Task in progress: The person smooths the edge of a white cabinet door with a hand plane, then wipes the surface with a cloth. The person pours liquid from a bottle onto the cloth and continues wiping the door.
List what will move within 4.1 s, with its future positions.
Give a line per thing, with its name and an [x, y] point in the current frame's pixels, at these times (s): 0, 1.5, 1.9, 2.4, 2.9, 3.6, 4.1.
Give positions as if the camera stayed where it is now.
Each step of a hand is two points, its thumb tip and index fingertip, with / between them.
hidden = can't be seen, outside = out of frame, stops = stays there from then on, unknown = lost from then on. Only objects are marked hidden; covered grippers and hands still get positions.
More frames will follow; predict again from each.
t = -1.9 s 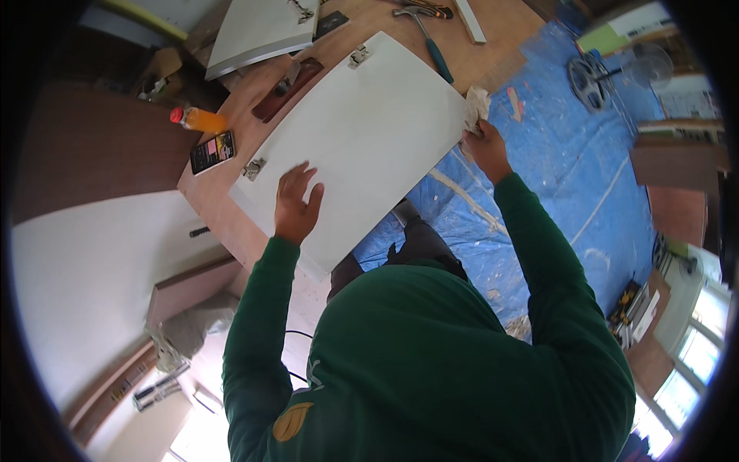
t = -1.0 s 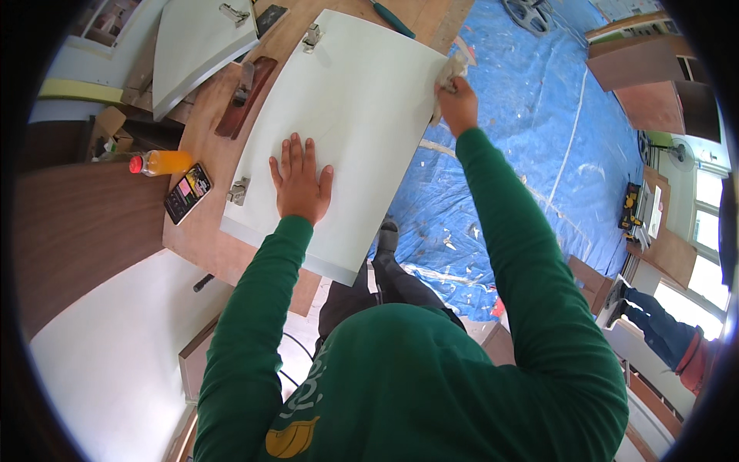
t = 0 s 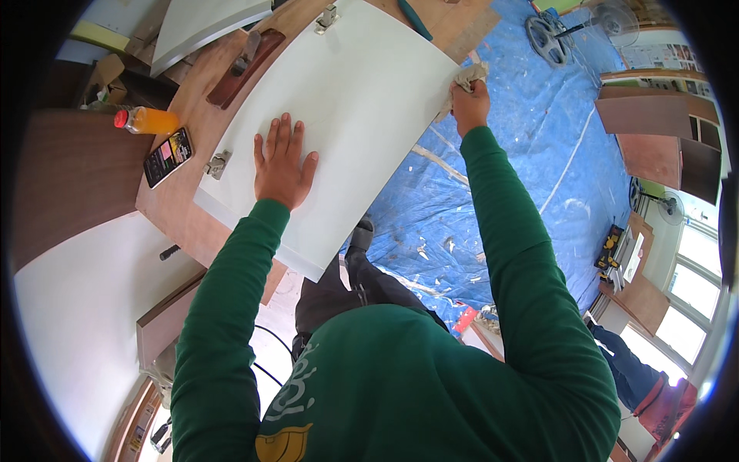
crumpled off-white cloth: [465, 80] [449, 97] [444, 96] [444, 103] [447, 98] [450, 94] [442, 108]
right hand: [453, 85]/[457, 84] [452, 83]/[456, 84] [452, 86]/[454, 85] [451, 88]/[452, 88] [456, 86]/[456, 86] [454, 83]/[456, 82] [443, 95]/[446, 96]

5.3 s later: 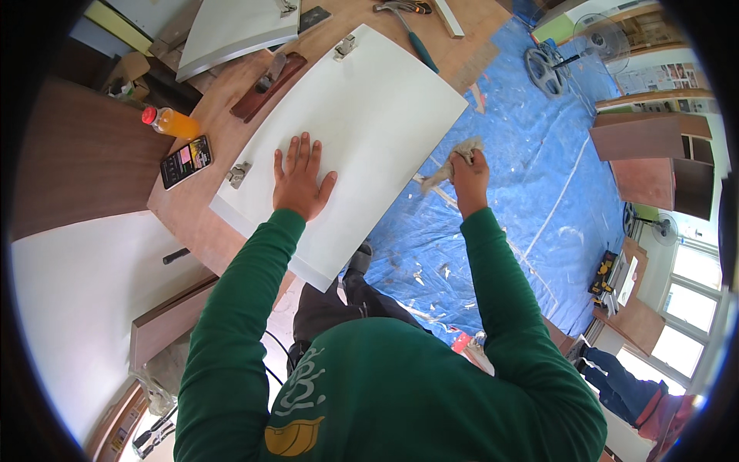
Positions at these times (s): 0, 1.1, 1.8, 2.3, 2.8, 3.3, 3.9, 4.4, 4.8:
crumpled off-white cloth: [455, 159] [440, 130] [457, 120] [455, 121] [445, 125] [444, 126] [455, 134] [387, 209] [436, 147]
right hand: [449, 157]/[450, 155] [449, 118]/[455, 113] [468, 108]/[473, 106] [468, 106]/[471, 107] [457, 112]/[460, 113] [458, 110]/[461, 111] [462, 114]/[466, 111] [380, 212]/[388, 197] [427, 145]/[436, 136]

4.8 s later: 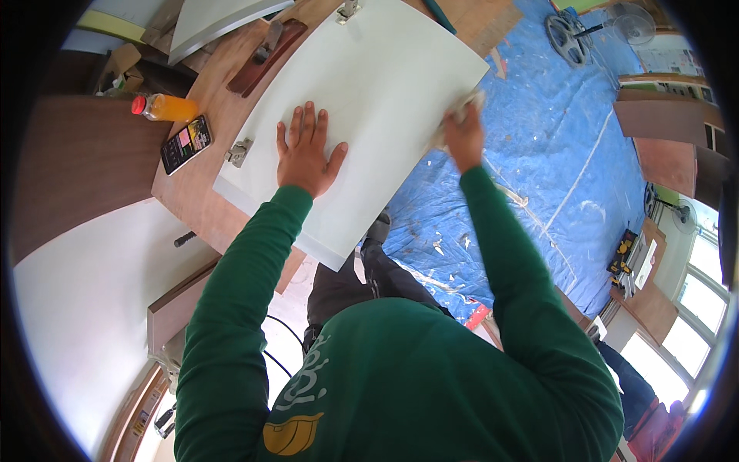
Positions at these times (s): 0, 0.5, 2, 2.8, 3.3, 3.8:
crumpled off-white cloth: [457, 114] [454, 121] [457, 109] [372, 227] [371, 228] [365, 228]
left hand: [340, 145]/[321, 111] [344, 143]/[323, 108] [345, 144]/[324, 108] [347, 138]/[329, 105] [352, 136]/[333, 102] [250, 191]/[230, 168]
right hand: [448, 112]/[457, 102] [436, 126]/[447, 115] [456, 95]/[463, 90] [364, 238]/[374, 221] [365, 250]/[367, 230] [366, 256]/[360, 239]

